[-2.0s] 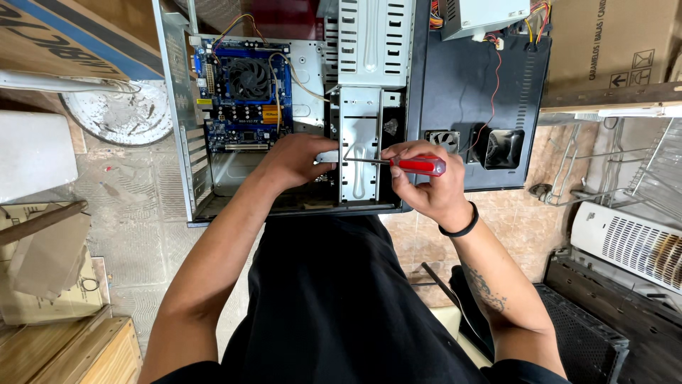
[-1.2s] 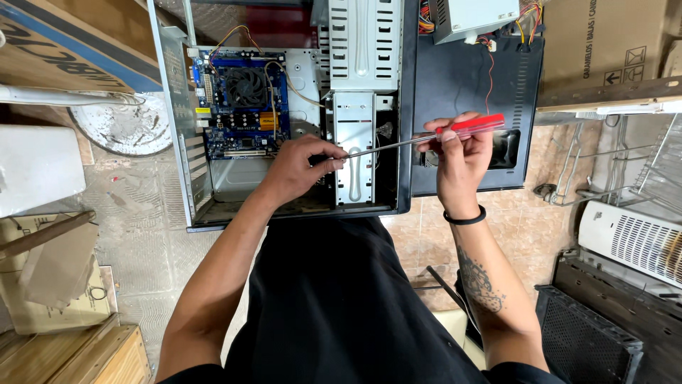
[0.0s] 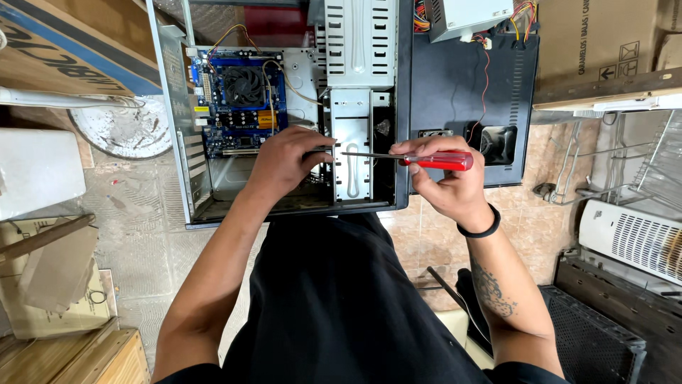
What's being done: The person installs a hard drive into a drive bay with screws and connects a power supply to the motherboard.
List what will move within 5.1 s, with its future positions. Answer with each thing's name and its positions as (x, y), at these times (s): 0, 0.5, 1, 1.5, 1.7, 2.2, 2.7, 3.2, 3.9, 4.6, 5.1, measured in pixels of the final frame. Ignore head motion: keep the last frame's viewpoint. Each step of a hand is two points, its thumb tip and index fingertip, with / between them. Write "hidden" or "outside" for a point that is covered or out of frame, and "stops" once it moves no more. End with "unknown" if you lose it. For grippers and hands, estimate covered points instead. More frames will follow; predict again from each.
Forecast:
red-handled screwdriver: (418, 159) (388, 165) (379, 164) (370, 167) (368, 164) (369, 159) (370, 153) (371, 148) (371, 153) (364, 150) hidden
left hand: (331, 153)/(334, 139) (326, 165)/(331, 146) (327, 164)/(331, 147) (327, 164)/(331, 147) (327, 165)/(331, 146) (396, 210)/(384, 172) (379, 175)/(369, 168) (380, 168)/(369, 159) (379, 173)/(371, 164) (376, 168)/(370, 154) (377, 173)/(383, 165)
right hand: (406, 163)/(421, 154) (378, 166)/(383, 159) (370, 165)/(372, 160) (359, 171)/(361, 160) (355, 170)/(366, 157) (345, 153)/(366, 161) (368, 163)/(354, 141) (347, 169)/(348, 136) (351, 168)/(352, 153) (355, 163)/(363, 154) (360, 171)/(353, 160)

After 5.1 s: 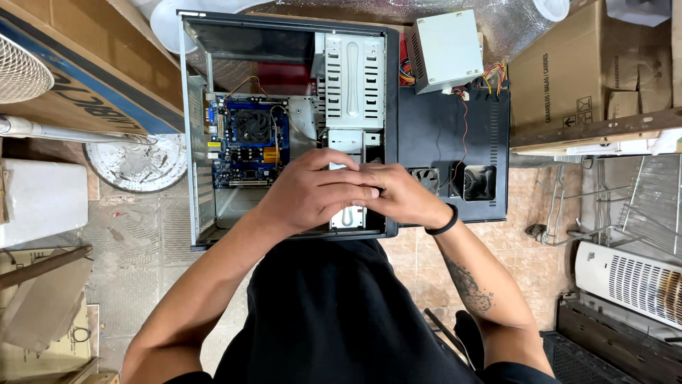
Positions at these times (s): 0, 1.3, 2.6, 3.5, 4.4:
red-handled screwdriver: hidden (358, 183) (357, 185) (485, 162) (426, 152)
left hand: (366, 197)/(372, 191) (360, 184)/(348, 189) (358, 209)/(357, 180) (320, 197)/(322, 180) (414, 160)/(412, 159)
right hand: (352, 199)/(346, 188) (352, 188)/(342, 179) (350, 193)/(349, 183) (480, 164)/(499, 147) (432, 144)/(440, 134)

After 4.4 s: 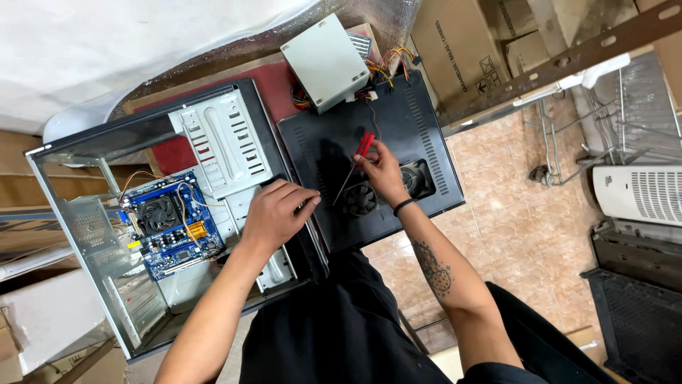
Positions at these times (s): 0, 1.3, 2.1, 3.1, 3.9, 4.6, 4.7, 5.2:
red-handled screwdriver: (356, 162) (344, 149) (341, 157) stops
grey power supply unit: (325, 63) (325, 63) (325, 63) (326, 63) (330, 47) (303, 98) (277, 99) (244, 144)
left hand: (315, 196)/(316, 194) (316, 180)/(315, 179) (308, 178)/(306, 179) (313, 187)/(314, 187) (309, 141)/(307, 135) (245, 106)/(225, 36) (209, 118)/(197, 49) (185, 196)/(190, 118)
right hand: (354, 155)/(363, 139) (342, 156)/(349, 127) (366, 178)/(363, 166) (359, 70)/(371, 63) (364, 42)/(371, 15) (355, 9)/outside (359, 85)/outside (300, 148)/(298, 60)

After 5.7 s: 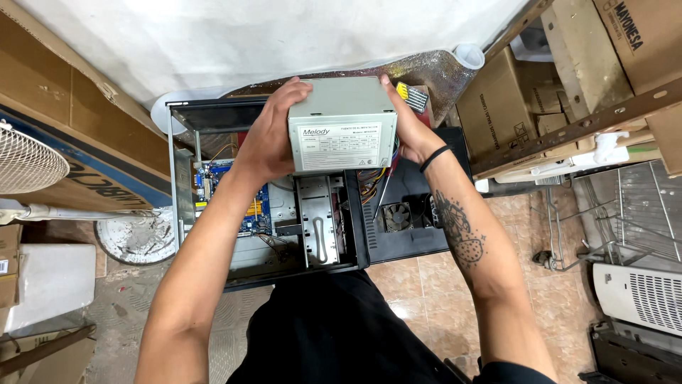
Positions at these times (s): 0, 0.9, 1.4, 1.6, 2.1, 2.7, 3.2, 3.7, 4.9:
grey power supply unit: (342, 126) (236, 140) (213, 143) (225, 117) (236, 126) (219, 131) stops
left hand: (331, 153)/(308, 92) (228, 174)/(191, 118) (219, 177)/(171, 111) (219, 165)/(180, 126) (243, 182)/(237, 188) (242, 207)/(243, 200) (240, 205)/(241, 198) (193, 158)/(196, 156) (184, 155)/(188, 145)
right hand: (378, 67)/(358, 94) (323, 183)/(336, 85) (250, 163)/(234, 104) (261, 151)/(256, 86) (271, 154)/(254, 94) (244, 159)/(235, 108) (236, 159)/(233, 114) (227, 158)/(231, 116) (228, 138)/(246, 121)

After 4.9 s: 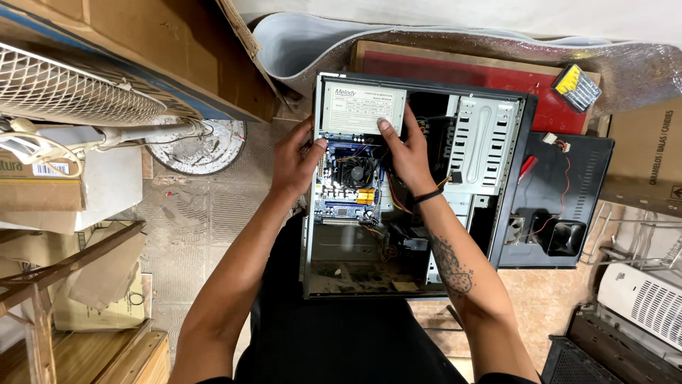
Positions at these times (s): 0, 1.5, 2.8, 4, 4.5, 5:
multicoloured power cable bundle: (399, 187) (374, 166) (406, 176) (390, 173) (393, 184) (402, 186)
left hand: (326, 138)/(321, 115) (330, 106)/(311, 84) (381, 177)/(391, 159) (392, 154)/(386, 149) (392, 164)/(399, 148) (400, 205)/(409, 187)
right hand: (376, 120)/(395, 94) (420, 144)/(420, 117) (425, 164)/(416, 161) (426, 209)/(409, 207) (403, 178)/(392, 161) (411, 174)/(405, 169)

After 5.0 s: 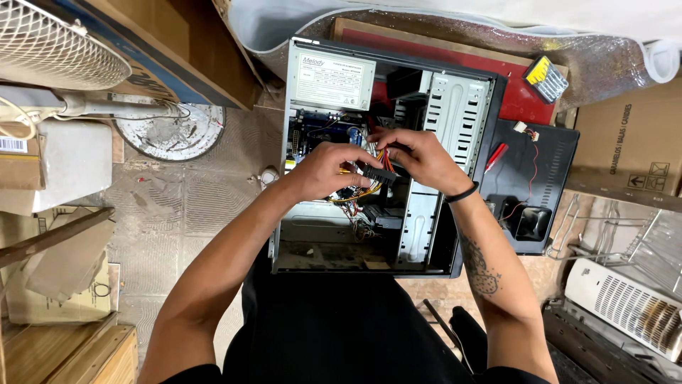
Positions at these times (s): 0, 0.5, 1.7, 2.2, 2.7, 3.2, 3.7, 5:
multicoloured power cable bundle: (375, 165) (372, 167) (366, 165) (368, 162) (364, 163) (341, 161) (357, 144) (367, 145)
left hand: (371, 181)/(381, 163) (367, 173)/(375, 162) (361, 172)/(366, 154) (362, 164)/(372, 153) (350, 158)/(363, 143) (271, 144)/(273, 133) (282, 157)/(285, 151) (283, 158)/(286, 144)
right hand: (383, 150)/(377, 145) (380, 165)/(368, 146) (373, 156)/(375, 151) (373, 156)/(381, 151) (368, 160)/(371, 154) (310, 155)/(304, 147) (305, 152)/(307, 155) (305, 154)/(314, 158)

